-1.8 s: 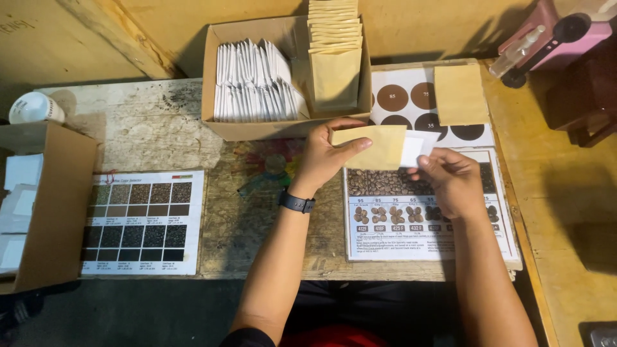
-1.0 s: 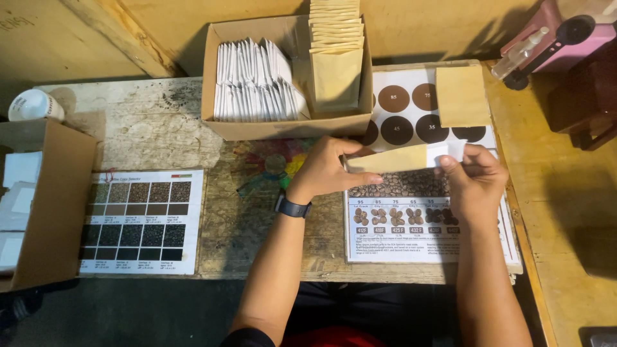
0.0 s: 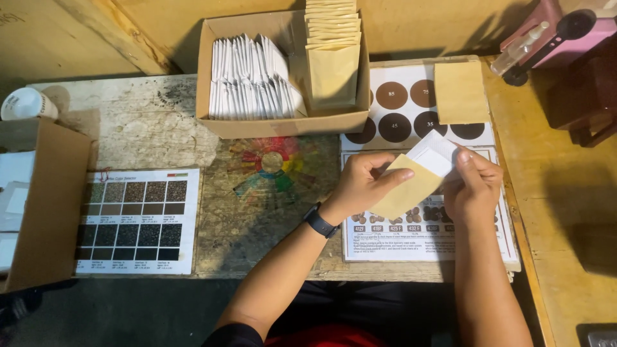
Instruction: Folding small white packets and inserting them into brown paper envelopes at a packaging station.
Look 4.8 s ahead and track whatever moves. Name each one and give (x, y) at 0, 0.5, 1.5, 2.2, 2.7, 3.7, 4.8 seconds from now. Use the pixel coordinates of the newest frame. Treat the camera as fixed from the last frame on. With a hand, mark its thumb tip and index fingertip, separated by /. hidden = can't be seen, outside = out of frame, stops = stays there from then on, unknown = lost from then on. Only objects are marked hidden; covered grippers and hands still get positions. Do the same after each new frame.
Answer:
small white packet: (432, 156) (424, 157) (418, 152) (390, 154) (385, 155) (385, 154) (399, 149)
left hand: (410, 173)/(392, 185) (401, 174)/(394, 179) (408, 169)/(401, 172) (405, 170)/(398, 149) (400, 167)/(396, 152) (389, 155)/(384, 142) (390, 154)/(382, 152)
right hand: (461, 153)/(451, 182) (443, 155)/(433, 153) (426, 165)/(425, 162) (394, 175)/(398, 176) (396, 177)/(400, 182) (396, 173)/(397, 182) (411, 162)/(410, 168)

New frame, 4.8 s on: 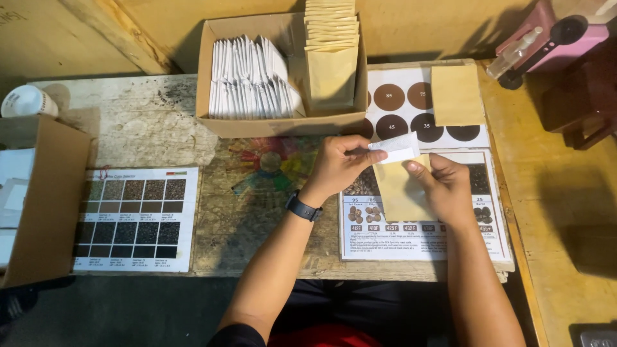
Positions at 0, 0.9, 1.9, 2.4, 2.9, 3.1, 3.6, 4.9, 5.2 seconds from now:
brown paper envelope: (405, 189) (399, 195) (398, 159) (413, 124) (382, 123) (381, 131) (381, 128) (356, 144) (364, 151)
small white packet: (395, 149) (384, 159) (417, 151) (429, 170) (403, 174) (408, 178) (410, 173) (383, 184) (390, 189)
left hand: (387, 154)/(379, 152) (395, 160)/(393, 155) (397, 159)/(396, 160) (382, 150)/(383, 131) (397, 151)/(394, 159) (396, 156)/(391, 167) (405, 162)/(400, 167) (373, 161)/(381, 115) (379, 162)/(390, 120)
right hand: (407, 162)/(407, 169) (396, 171)/(397, 176) (420, 152)/(424, 150) (441, 150)/(428, 140) (411, 162)/(400, 170) (419, 163)/(409, 171) (398, 167)/(393, 173) (385, 187)/(374, 186) (388, 187)/(384, 186)

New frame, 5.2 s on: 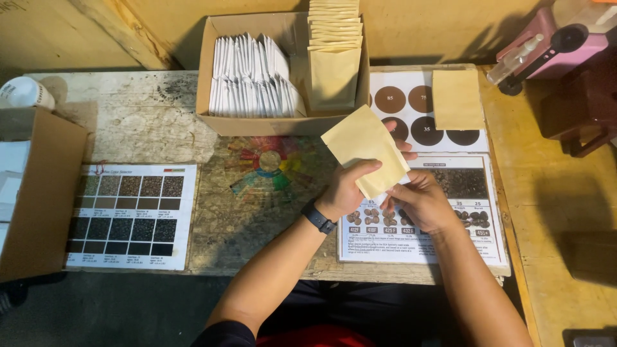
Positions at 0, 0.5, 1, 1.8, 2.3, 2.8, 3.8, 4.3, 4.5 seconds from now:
brown paper envelope: (365, 151) (366, 152) (373, 154) (382, 160) (395, 153) (397, 155) (427, 151) (413, 168) (403, 164)
left hand: (380, 163)/(391, 122) (383, 165)/(394, 125) (400, 179)/(402, 129) (414, 189)/(417, 143) (397, 157)/(396, 145) (392, 160)/(391, 160) (399, 175)/(397, 170) (406, 171)/(401, 174) (391, 161)/(387, 165)
right hand: (387, 188)/(383, 187) (392, 192)/(385, 186) (392, 184)/(386, 184) (397, 178)/(392, 184) (404, 168)/(400, 176) (400, 165)/(394, 168) (454, 156)/(449, 155) (431, 155)/(423, 157) (411, 158)/(406, 159)

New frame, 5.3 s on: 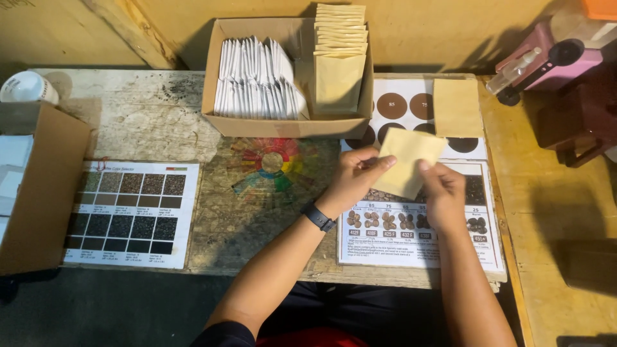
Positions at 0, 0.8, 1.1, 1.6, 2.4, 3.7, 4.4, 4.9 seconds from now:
brown paper envelope: (407, 163) (420, 138) (423, 137) (424, 153) (420, 162) (426, 142) (423, 150) (401, 171)
left hand: (392, 160)/(387, 171) (391, 161)/(388, 168) (395, 165)/(389, 175) (395, 165)/(387, 180) (405, 171)/(399, 172) (395, 163)/(393, 160) (396, 166)/(392, 167) (398, 159)/(390, 166)
right hand: (421, 161)/(410, 172) (409, 164)/(399, 182) (408, 163)/(395, 182) (416, 171)/(403, 188) (437, 162)/(428, 160) (410, 164)/(404, 164) stops

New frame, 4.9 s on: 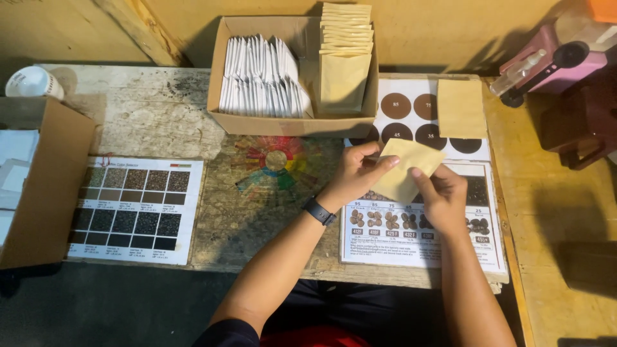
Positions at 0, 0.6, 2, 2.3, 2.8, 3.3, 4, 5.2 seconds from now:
brown paper envelope: (406, 171) (407, 172) (335, 73) (341, 83) stops
left hand: (403, 158)/(394, 165) (398, 164)/(392, 172) (323, 90)/(320, 77) (331, 92)/(328, 70) (340, 96)/(305, 42) (350, 96)/(322, 50) (346, 101)/(325, 51) (292, 101)/(291, 91)
right hand: (413, 167)/(408, 168) (420, 164)/(418, 162) (397, 165)/(399, 164) (394, 168)/(395, 167) (393, 171)/(394, 169) stops

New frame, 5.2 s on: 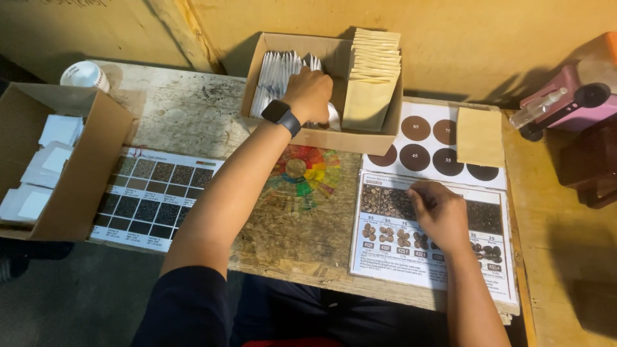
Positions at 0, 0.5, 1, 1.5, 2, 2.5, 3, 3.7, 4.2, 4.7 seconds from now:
small white packet: (333, 116) (333, 112) (332, 106) (351, 134) (406, 186) (407, 190) (410, 196) (427, 190) (418, 198) (407, 190)
left hand: (320, 113)/(320, 104) (318, 111)/(328, 101) (323, 113)/(339, 76) (342, 133)/(341, 97) (405, 180)/(399, 168) (402, 180)/(394, 174) (400, 177)/(398, 174) (397, 184)/(397, 183) (407, 196)/(402, 187) (392, 174)/(393, 172)
right hand: (411, 191)/(411, 190) (410, 192)/(412, 190) (409, 191)/(411, 190) (408, 195)/(408, 189) (427, 184)/(422, 186) (425, 182)/(422, 187) (429, 184)/(426, 188) (419, 192)/(437, 177) (415, 198)/(433, 172) (413, 192)/(417, 192)

